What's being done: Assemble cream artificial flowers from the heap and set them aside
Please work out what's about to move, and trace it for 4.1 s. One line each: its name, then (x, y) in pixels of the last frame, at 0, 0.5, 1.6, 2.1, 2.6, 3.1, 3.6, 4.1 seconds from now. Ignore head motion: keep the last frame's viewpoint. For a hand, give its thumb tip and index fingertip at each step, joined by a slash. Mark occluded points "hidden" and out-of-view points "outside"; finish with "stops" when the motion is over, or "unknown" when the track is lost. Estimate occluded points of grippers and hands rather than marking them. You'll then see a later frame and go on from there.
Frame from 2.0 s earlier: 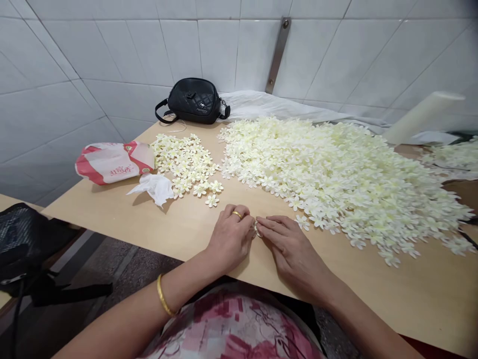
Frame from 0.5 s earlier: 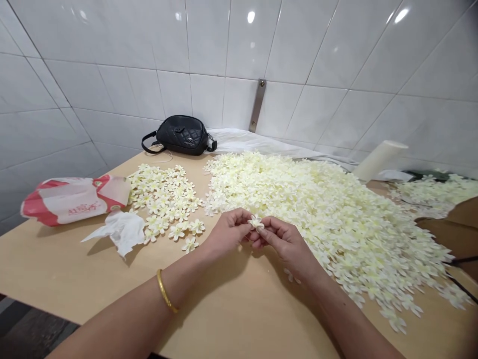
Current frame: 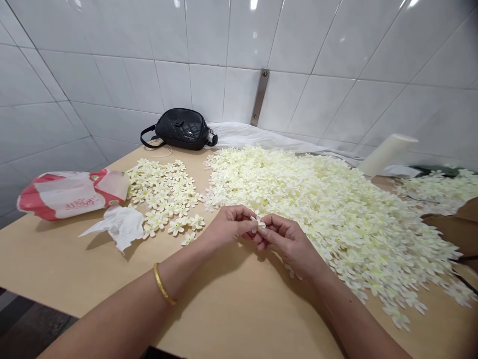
cream artificial flower stack: (258, 222) (256, 221) (255, 219) (257, 232) (267, 222) (267, 224) (264, 225) (254, 219)
left hand: (262, 226)/(259, 223) (257, 222)/(255, 226) (255, 223)/(252, 214) (253, 235)/(250, 204) (255, 225)/(258, 214) (258, 225)/(259, 218) (267, 229)/(261, 229) (256, 225)/(251, 221)
right hand: (259, 228)/(256, 233) (263, 230)/(258, 234) (263, 224)/(258, 227) (258, 237)/(243, 231) (270, 220)/(273, 239) (269, 218)/(269, 237) (270, 213)/(258, 217) (262, 219)/(259, 220)

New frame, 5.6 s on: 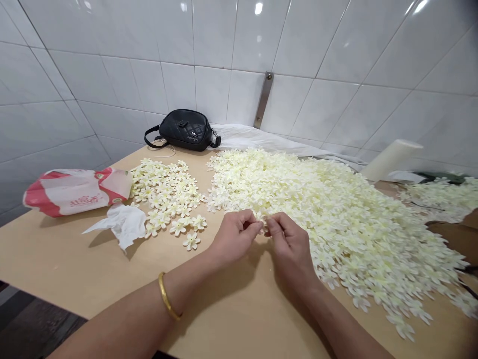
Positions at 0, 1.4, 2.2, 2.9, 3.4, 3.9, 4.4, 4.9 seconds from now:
left hand: (265, 225)/(256, 236) (270, 231)/(266, 237) (264, 227)/(262, 231) (262, 223)/(258, 222) (263, 227)/(264, 229) (263, 222)/(259, 222) (262, 231)/(268, 233) (263, 224)/(259, 225)
right hand: (268, 221)/(266, 234) (267, 216)/(267, 231) (268, 228)/(261, 231) (273, 227)/(266, 225) (268, 230)/(259, 234) (269, 227)/(263, 232) (266, 231)/(258, 236) (264, 228)/(262, 236)

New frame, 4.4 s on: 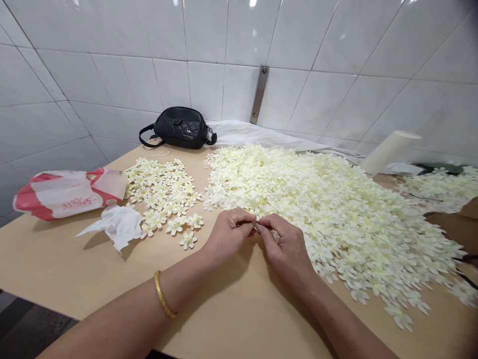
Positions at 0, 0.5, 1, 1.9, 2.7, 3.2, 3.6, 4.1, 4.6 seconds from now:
cream artificial flower stack: (255, 221) (256, 215) (243, 215) (249, 227) (245, 226) (241, 231) (243, 230) (244, 218) (252, 218)
cream flower petal layer: hidden hidden (262, 216) (258, 219) (265, 206) (255, 215) (281, 184) hidden hidden
left hand: (258, 227)/(264, 230) (259, 221)/(255, 222) (245, 212)/(241, 214) (263, 226)/(254, 232) (256, 211)/(254, 221) (260, 220)/(249, 224) (257, 212)/(252, 225) (237, 194)/(246, 207) (252, 223)/(248, 208)
right hand: (262, 227)/(255, 233) (260, 224)/(258, 233) (273, 216)/(271, 222) (266, 216)/(261, 221) (270, 197)/(273, 214) (262, 204)/(260, 213) (284, 175)/(285, 187) (264, 209)/(258, 207) (261, 225)/(255, 230)

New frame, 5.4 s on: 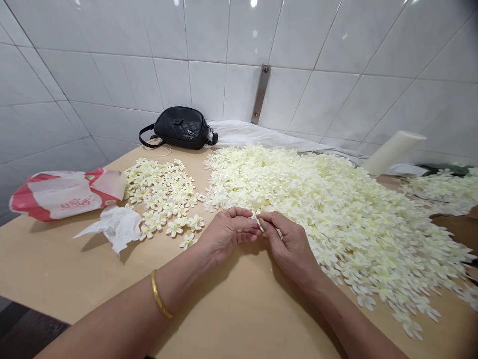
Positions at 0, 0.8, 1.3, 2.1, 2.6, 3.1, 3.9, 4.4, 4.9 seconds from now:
left hand: (259, 225)/(251, 216) (265, 225)/(259, 230) (266, 225)/(263, 228) (258, 220)/(253, 227) (258, 221)/(257, 226) (260, 226)/(261, 232) (260, 225)/(259, 228) (259, 224)/(255, 228) (250, 212)/(245, 215)
right hand: (264, 223)/(253, 223) (267, 218)/(261, 215) (261, 222)/(262, 223) (264, 226)/(252, 222) (263, 227)/(254, 222) (264, 228)/(254, 229) (265, 226)/(254, 225) (263, 225)/(252, 223) (280, 208)/(277, 212)

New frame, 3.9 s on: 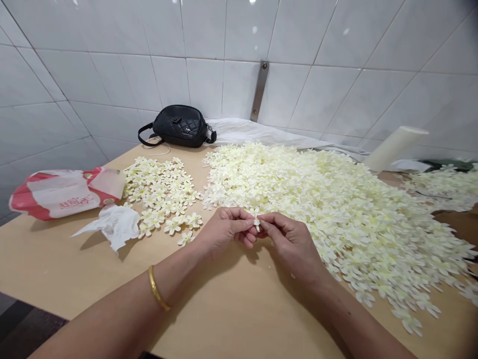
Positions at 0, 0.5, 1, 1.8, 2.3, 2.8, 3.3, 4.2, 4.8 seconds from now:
cream artificial flower stack: (257, 223) (254, 222) (246, 212) (248, 214) (253, 219) (257, 222) (256, 222) (256, 218) (251, 219)
left hand: (257, 222)/(256, 226) (256, 222)/(252, 225) (247, 210)/(243, 212) (250, 211)/(244, 216) (255, 219)/(251, 222) (260, 222)/(256, 228) (260, 219)/(256, 228) (256, 216)/(250, 226) (254, 215)/(248, 223)
right hand: (262, 223)/(251, 222) (260, 222)/(250, 221) (277, 205)/(274, 209) (332, 180)/(320, 176) (262, 223)/(254, 227) (268, 226)/(258, 235) (266, 225)/(258, 234) (324, 198)/(315, 206) (315, 178)/(306, 179)

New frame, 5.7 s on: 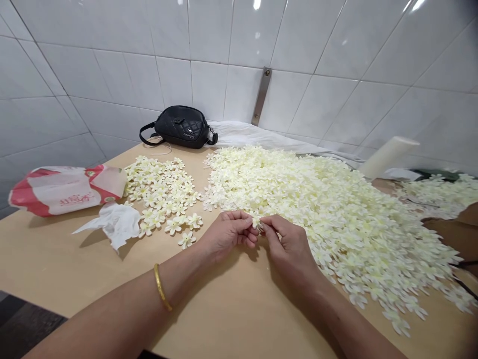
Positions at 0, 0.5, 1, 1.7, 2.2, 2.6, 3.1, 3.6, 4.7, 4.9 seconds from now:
cream flower petal layer: hidden (278, 211) (290, 184) hidden hidden hidden hidden hidden hidden hidden
cream flower petal layer: hidden hidden hidden hidden hidden hidden (265, 216) (303, 195) hidden hidden
left hand: (257, 221)/(255, 225) (255, 219)/(249, 223) (256, 219)/(251, 225) (250, 218)/(246, 222) (251, 218)/(249, 222) (255, 219)/(249, 224) (254, 219)/(246, 222) (255, 218)/(246, 222) (254, 213)/(252, 222) (253, 211)/(253, 223)
right hand: (266, 226)/(258, 232) (285, 208)/(282, 214) (297, 188)/(291, 182) (257, 223)/(249, 222) (259, 223)/(252, 230) (262, 221)/(255, 227) (270, 215)/(264, 222) (307, 197)/(297, 205) (260, 223)/(252, 228) (264, 226)/(254, 231)

